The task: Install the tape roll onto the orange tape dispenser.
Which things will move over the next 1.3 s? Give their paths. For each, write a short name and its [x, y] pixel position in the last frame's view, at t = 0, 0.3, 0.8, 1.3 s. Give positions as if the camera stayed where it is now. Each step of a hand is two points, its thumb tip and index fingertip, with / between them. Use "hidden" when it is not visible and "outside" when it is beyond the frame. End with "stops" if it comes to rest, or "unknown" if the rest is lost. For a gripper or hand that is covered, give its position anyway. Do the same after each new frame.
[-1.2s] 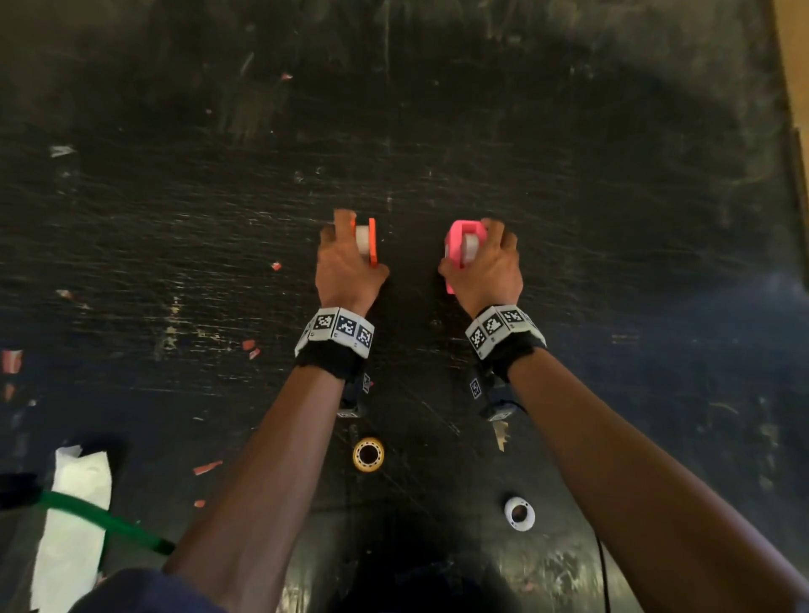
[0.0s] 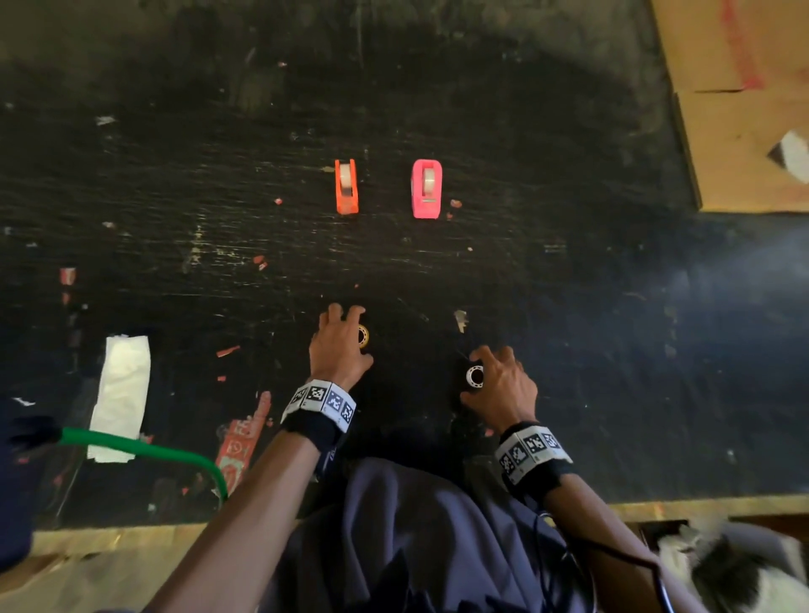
small yellow tape roll: [359, 336] [354, 330] [280, 248] [263, 240]
small white tape roll: [477, 377] [463, 367] [328, 236] [303, 238]
left hand: [369, 358]/[360, 309] [359, 343]/[356, 317] [287, 259]/[282, 233] [270, 255]/[261, 224]
right hand: [464, 395]/[474, 358] [457, 377]/[459, 355] [328, 248]/[325, 229] [294, 250]/[297, 226]

